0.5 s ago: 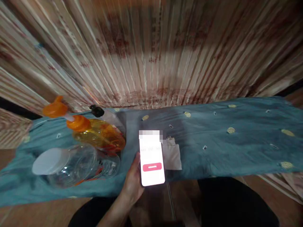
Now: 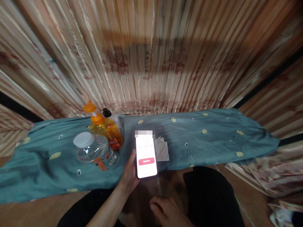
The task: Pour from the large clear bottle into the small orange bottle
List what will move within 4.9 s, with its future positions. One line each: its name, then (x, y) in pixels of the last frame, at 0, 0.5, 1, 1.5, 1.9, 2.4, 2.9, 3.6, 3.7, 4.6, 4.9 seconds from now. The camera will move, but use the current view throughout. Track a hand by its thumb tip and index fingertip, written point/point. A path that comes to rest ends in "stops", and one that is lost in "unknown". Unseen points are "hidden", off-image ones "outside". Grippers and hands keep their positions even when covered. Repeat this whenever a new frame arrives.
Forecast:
smartphone: (146, 154) (145, 146) (153, 141) (209, 137) (232, 133) (237, 132) (239, 131) (241, 136) stops
left hand: (137, 150)/(148, 149) (137, 141)/(147, 141) (148, 139)/(154, 139) (153, 145)/(155, 145) (153, 147)/(153, 146) (148, 148)/(147, 147) (150, 148)/(147, 148) (146, 154)/(144, 149) (147, 159)/(146, 152) (152, 161)/(151, 150) (148, 163)/(148, 149)
right hand: (154, 206)/(149, 208) (153, 150)/(156, 138) (153, 156)/(162, 135) (203, 146)/(216, 136) (226, 139)/(243, 134) (231, 137)/(250, 135) (231, 134)/(250, 132) (163, 137)/(162, 127) (161, 142)/(160, 133) (151, 153)/(154, 141) (152, 149)/(154, 136)

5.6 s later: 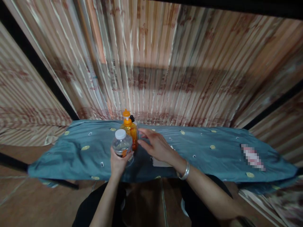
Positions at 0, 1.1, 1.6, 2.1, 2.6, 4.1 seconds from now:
large clear bottle: (123, 147) (133, 151) (137, 148) (127, 155) (128, 153) hidden
white bottle cap: (121, 134) (132, 138) (136, 136) (126, 141) (125, 140) hidden
left hand: (127, 147)/(117, 141) (134, 150)/(131, 145) (137, 148)/(133, 143) (135, 157)/(127, 152) (133, 152)/(127, 148) unknown
right hand: (138, 141)/(136, 131) (125, 144)/(134, 140) (130, 144)/(138, 137) (119, 147)/(130, 144) (122, 147)/(123, 139) (177, 146)/(180, 139)

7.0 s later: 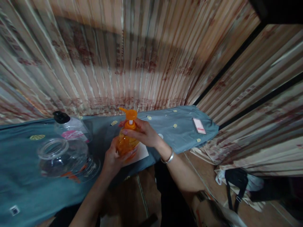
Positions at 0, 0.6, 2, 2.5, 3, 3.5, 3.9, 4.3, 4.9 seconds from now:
orange pump dispenser with tube: (131, 124) (133, 123) (133, 128) (134, 128) (155, 99) (168, 84) (222, 72) (165, 109) (148, 125)
left hand: (133, 149)/(123, 137) (132, 144)/(129, 137) (131, 151)/(128, 141) (131, 151)/(129, 141) (131, 151)/(129, 141) (130, 151)/(128, 141) (130, 151)/(128, 141) (132, 153)/(125, 140) (134, 158)/(121, 139)
right hand: (122, 131)/(121, 127) (126, 130)/(126, 119) (125, 141)/(125, 127) (126, 143)/(125, 126) (149, 105)/(147, 96) (160, 87)/(161, 79) (234, 71)/(231, 68) (161, 113)/(162, 106) (149, 132)/(146, 124)

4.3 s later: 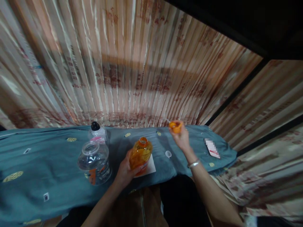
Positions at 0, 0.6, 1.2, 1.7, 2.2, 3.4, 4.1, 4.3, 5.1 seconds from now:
large clear bottle: (95, 163) (95, 163) (95, 163) (98, 162) (102, 175) (107, 171) (107, 175) (105, 177) (98, 178)
small orange bottle: (140, 156) (142, 154) (141, 157) (141, 157) (141, 157) (141, 151) stops
orange pump dispenser with tube: (175, 126) (158, 140) stops
left hand: (143, 163)/(137, 150) (144, 168)/(134, 148) (114, 194)/(114, 188) (105, 187)/(109, 183) (77, 192)/(95, 182) (88, 188)/(99, 177) (82, 190)/(91, 182) (79, 193)/(88, 181) (75, 203)/(79, 185)
right hand: (171, 130)/(172, 123) (159, 146)/(156, 138) (119, 205)/(129, 169) (86, 171)/(100, 154) unknown

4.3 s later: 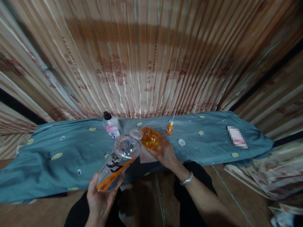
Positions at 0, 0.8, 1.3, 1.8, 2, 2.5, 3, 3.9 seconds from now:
large clear bottle: (119, 161) (113, 162) (108, 163) (102, 166) (100, 165) (109, 148) (111, 145) (108, 151)
left hand: (99, 173)/(105, 164) (95, 181)/(99, 167) (93, 183)/(93, 168) (77, 183)/(80, 168) (81, 183)/(80, 166) (94, 162)/(89, 147) (95, 157)/(89, 142) (95, 162)/(91, 148)

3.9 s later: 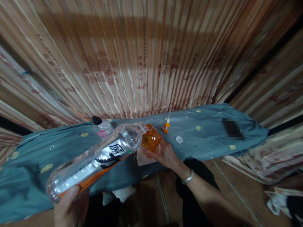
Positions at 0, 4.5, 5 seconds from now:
large clear bottle: (97, 161) (103, 168) (106, 163)
left hand: (81, 177)/(78, 161) (90, 190)/(69, 170) (93, 188)/(72, 169)

